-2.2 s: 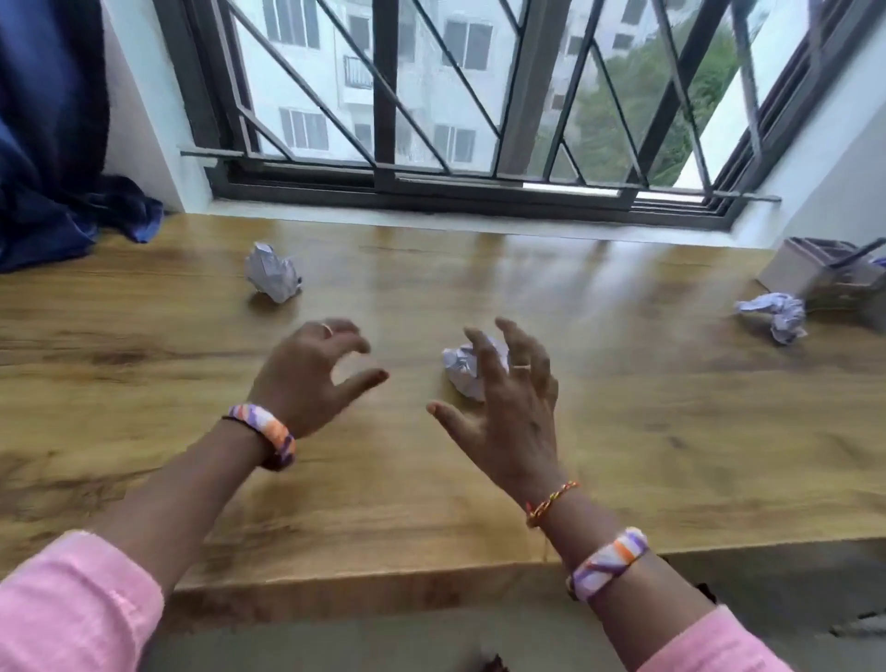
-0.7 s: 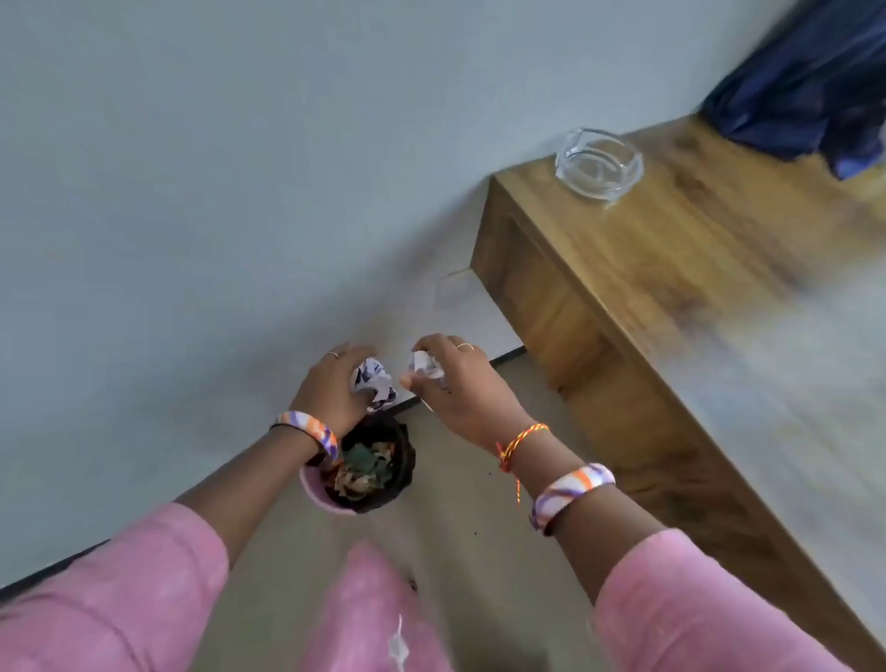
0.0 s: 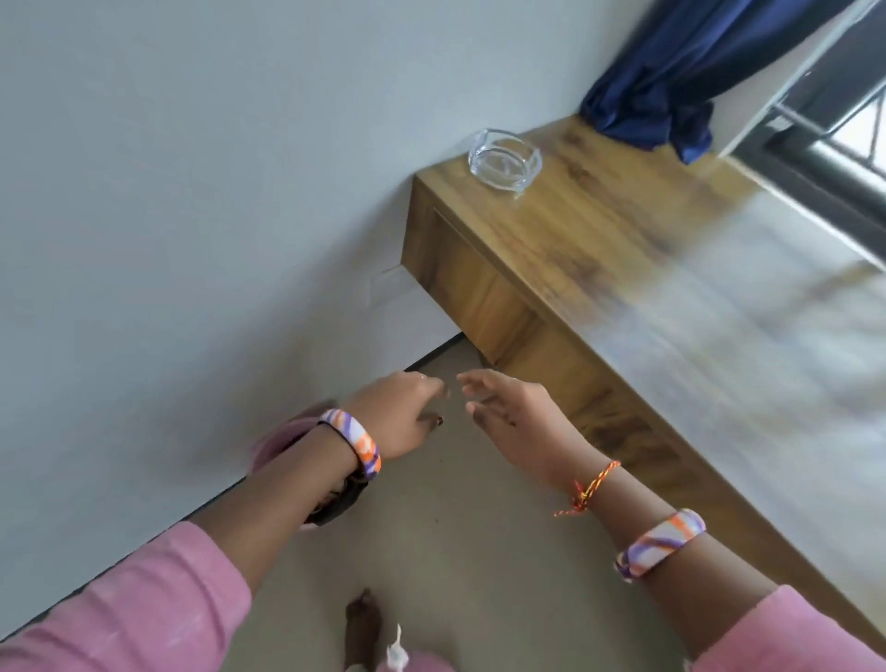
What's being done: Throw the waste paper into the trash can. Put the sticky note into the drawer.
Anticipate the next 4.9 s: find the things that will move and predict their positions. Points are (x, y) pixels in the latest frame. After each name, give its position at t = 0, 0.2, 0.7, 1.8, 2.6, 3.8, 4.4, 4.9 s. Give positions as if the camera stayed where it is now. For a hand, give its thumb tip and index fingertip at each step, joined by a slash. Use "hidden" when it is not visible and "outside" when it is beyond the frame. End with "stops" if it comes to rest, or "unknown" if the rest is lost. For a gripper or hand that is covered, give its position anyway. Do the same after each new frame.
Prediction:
crumpled paper ball with purple marks: outside outside outside outside outside (324, 420) (314, 457) (314, 457)
left hand: (436, 409)/(447, 385) (564, 394)/(560, 395) outside outside outside (164, 558)/(166, 549) outside outside
right hand: (469, 402)/(456, 374) (586, 410)/(568, 395) outside outside outside (375, 465)/(329, 458) outside outside

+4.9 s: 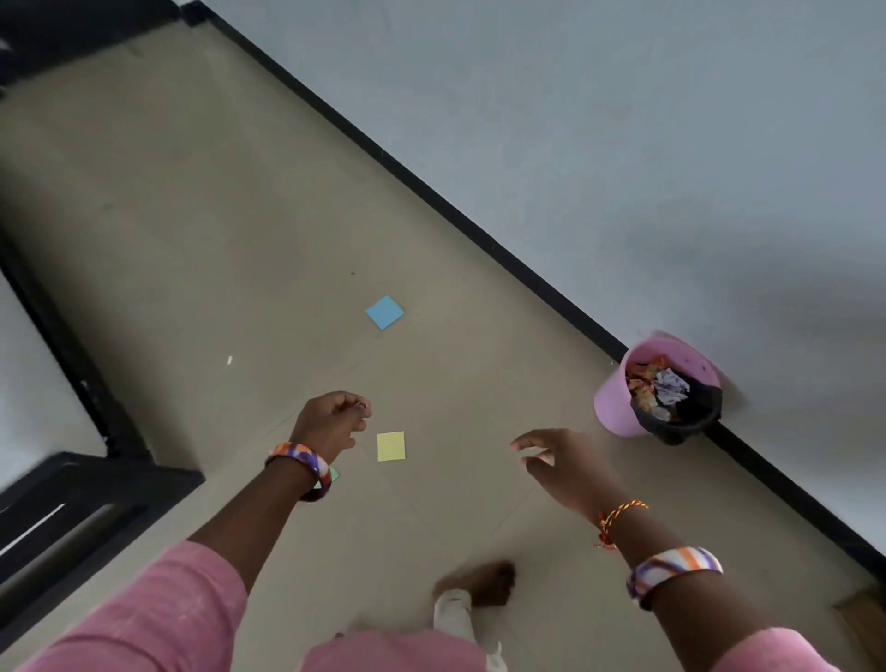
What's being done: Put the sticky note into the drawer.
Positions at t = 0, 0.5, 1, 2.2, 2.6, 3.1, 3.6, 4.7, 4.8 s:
green sticky note pad: (330, 477) (330, 477) (330, 477) (319, 467) (338, 390) (349, 401) (337, 390) (330, 393) (333, 399)
yellow sticky note pad: (390, 446) (390, 446) (390, 446) (389, 453) (385, 418) (378, 394) (353, 388) (346, 392) (349, 399)
blue sticky note pad: (385, 312) (385, 312) (385, 312) (385, 312) (385, 312) (385, 312) (385, 312) (379, 350) (378, 358)
left hand: (359, 409)/(372, 412) (219, 491)/(225, 498) (221, 462)/(226, 468) (359, 478)/(360, 481) (337, 393)/(336, 390) (347, 406)/(346, 402) (352, 393)/(349, 392) (344, 399)/(344, 396) (345, 405)/(345, 400)
right hand: (532, 458)/(509, 451) (370, 530)/(350, 524) (359, 484)/(349, 480) (397, 449)/(396, 435) (393, 411)/(391, 408) (379, 392)/(381, 384) (366, 395)/(356, 395) (378, 351)/(384, 350) (377, 359)/(380, 360)

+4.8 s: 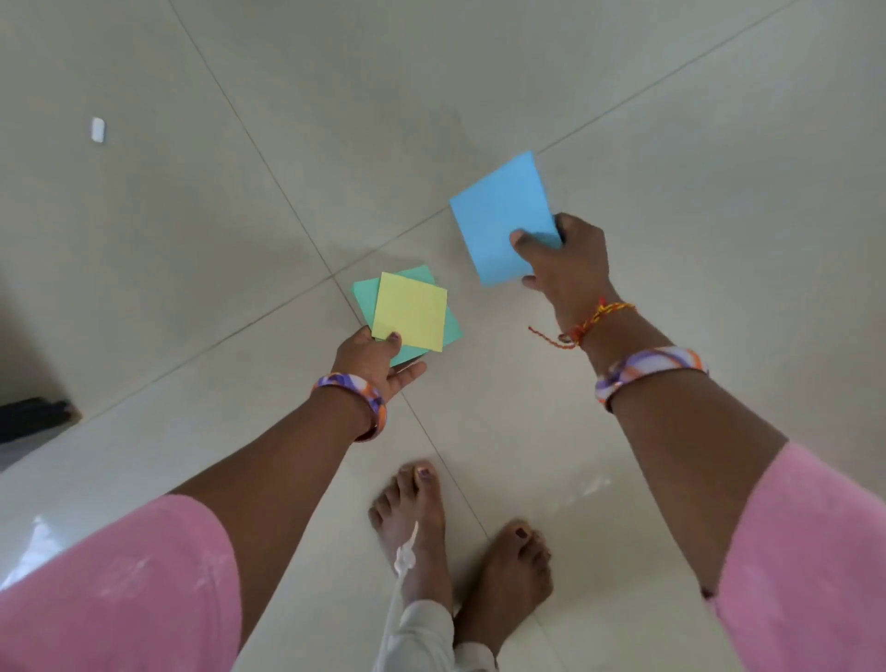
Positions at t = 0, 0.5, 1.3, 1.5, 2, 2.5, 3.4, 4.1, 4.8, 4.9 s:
green sticky note pad: (368, 301) (565, 295) hidden hidden hidden hidden hidden hidden hidden hidden
yellow sticky note pad: (410, 312) (587, 371) hidden hidden hidden hidden hidden hidden hidden hidden
blue sticky note pad: (504, 219) (695, 363) hidden hidden hidden hidden hidden hidden hidden hidden
left hand: (400, 336)/(401, 321) (653, 427)/(697, 400) unknown
right hand: (512, 232)/(518, 235) (764, 447)/(770, 405) unknown

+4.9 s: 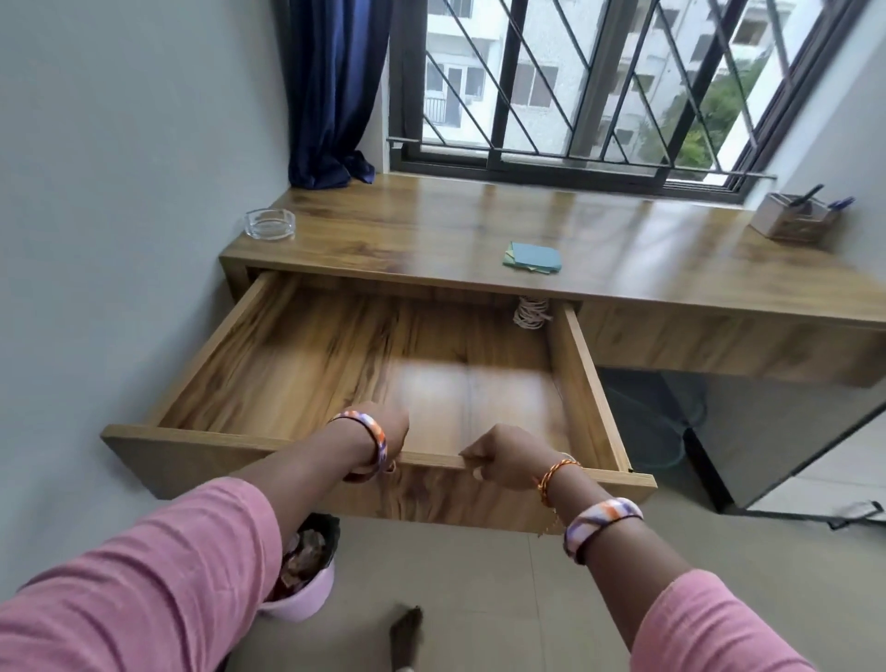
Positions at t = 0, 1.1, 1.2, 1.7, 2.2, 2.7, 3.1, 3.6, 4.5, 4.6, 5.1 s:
green sticky note pad: (509, 259) (509, 259) (509, 259) (509, 259) (510, 260) (503, 280) (472, 364) (420, 457) (367, 494) (350, 482) (329, 473)
yellow sticky note pad: (510, 254) (510, 254) (510, 254) (510, 254) (510, 253) (519, 289) (495, 376) (433, 461) (421, 497) stops
blue sticky note pad: (536, 256) (536, 256) (536, 256) (536, 256) (534, 256) (512, 271) (493, 344) (492, 475) (476, 511) (481, 507) (486, 507)
wooden desk drawer: (392, 395) (390, 429) (384, 427) (380, 433) stops
left hand: (386, 462)/(380, 454) (391, 542)/(360, 524) (409, 539)/(374, 519) (503, 318)/(497, 332) (511, 231)/(510, 247) (488, 262)/(496, 272) (465, 353)/(473, 351) (404, 454)/(407, 460) (370, 490)/(402, 442) (373, 499)/(416, 468) (389, 505)/(385, 492)
right hand: (481, 471)/(467, 466) (475, 552)/(466, 531) (479, 552)/(465, 532) (504, 344)/(496, 343) (553, 263)/(568, 262) (529, 274)/(534, 271) (511, 348)/(512, 350) (513, 478)/(521, 483) (470, 511)/(453, 464) (482, 531)/(466, 468) (501, 528)/(476, 470)

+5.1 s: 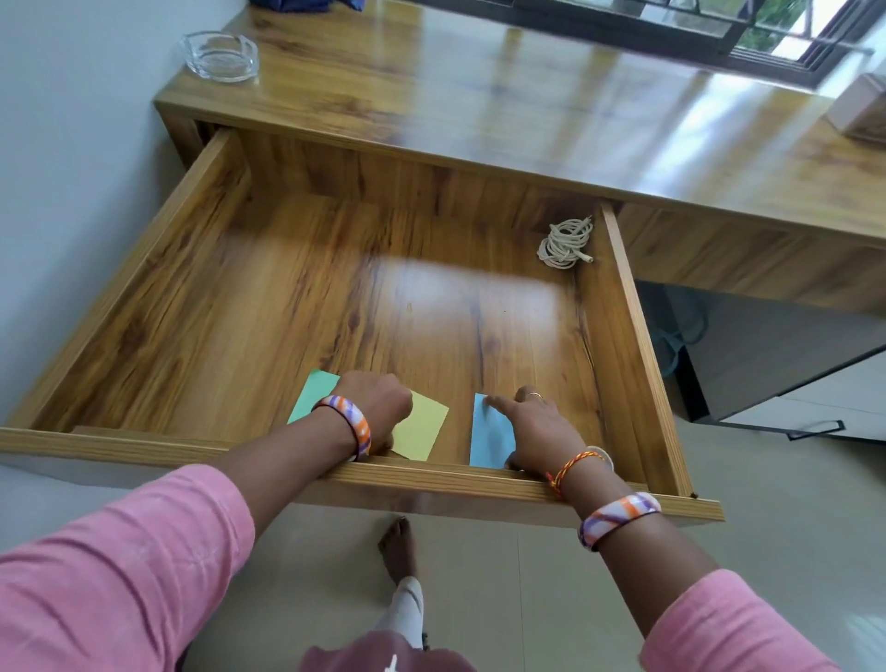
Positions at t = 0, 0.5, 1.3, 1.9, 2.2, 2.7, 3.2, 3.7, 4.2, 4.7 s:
green sticky note pad: (316, 396) (316, 396) (316, 396) (369, 425) (384, 429) (376, 432) (376, 401) stops
yellow sticky note pad: (419, 425) (448, 436) (455, 440) (445, 435) stops
wooden desk drawer: (367, 339) (367, 339) (367, 339) (367, 339) (367, 339) (367, 339) (375, 335) (371, 334) (375, 301) (381, 276)
left hand: (389, 431)/(385, 415) (431, 449)/(429, 445) (442, 440)/(468, 428) (361, 434)/(387, 392) (376, 442)/(404, 398) (403, 424)/(405, 393) (433, 514)/(394, 481) (445, 476)/(424, 441) (451, 397)/(428, 372) (456, 290)/(433, 280)
right hand: (510, 455)/(485, 394) (520, 459)/(486, 403) (512, 459)/(484, 404) (513, 456)/(484, 401) (511, 460)/(483, 404) (493, 436)/(486, 392) (502, 509)/(486, 459) (502, 483)/(487, 437) (503, 397)/(488, 364) (497, 295)/(486, 270)

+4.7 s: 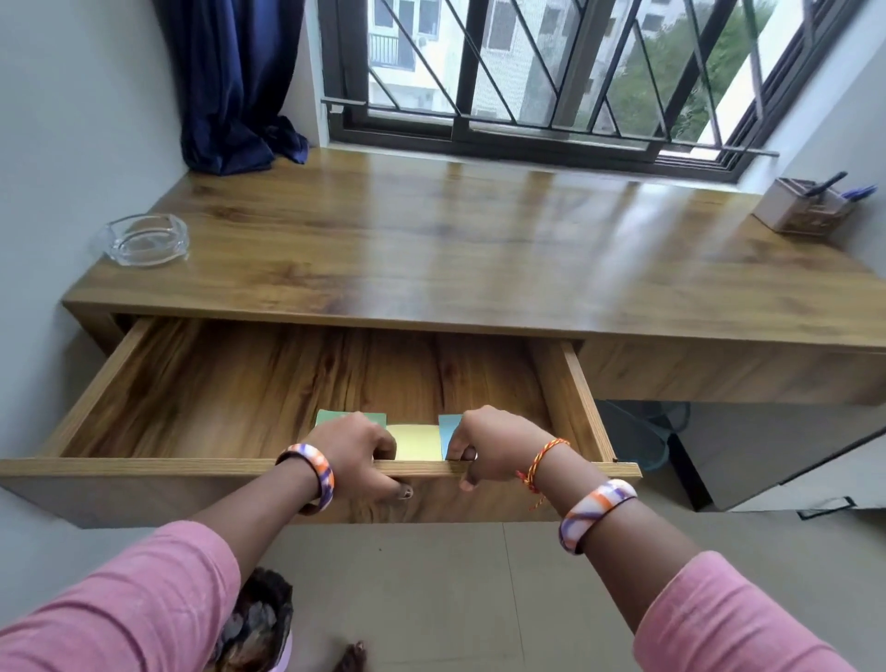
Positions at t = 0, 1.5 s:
wooden desk drawer: (339, 423) (356, 345)
left hand: (411, 483)/(386, 462) (402, 363)/(402, 329)
right hand: (459, 484)/(445, 446) (465, 354)/(453, 333)

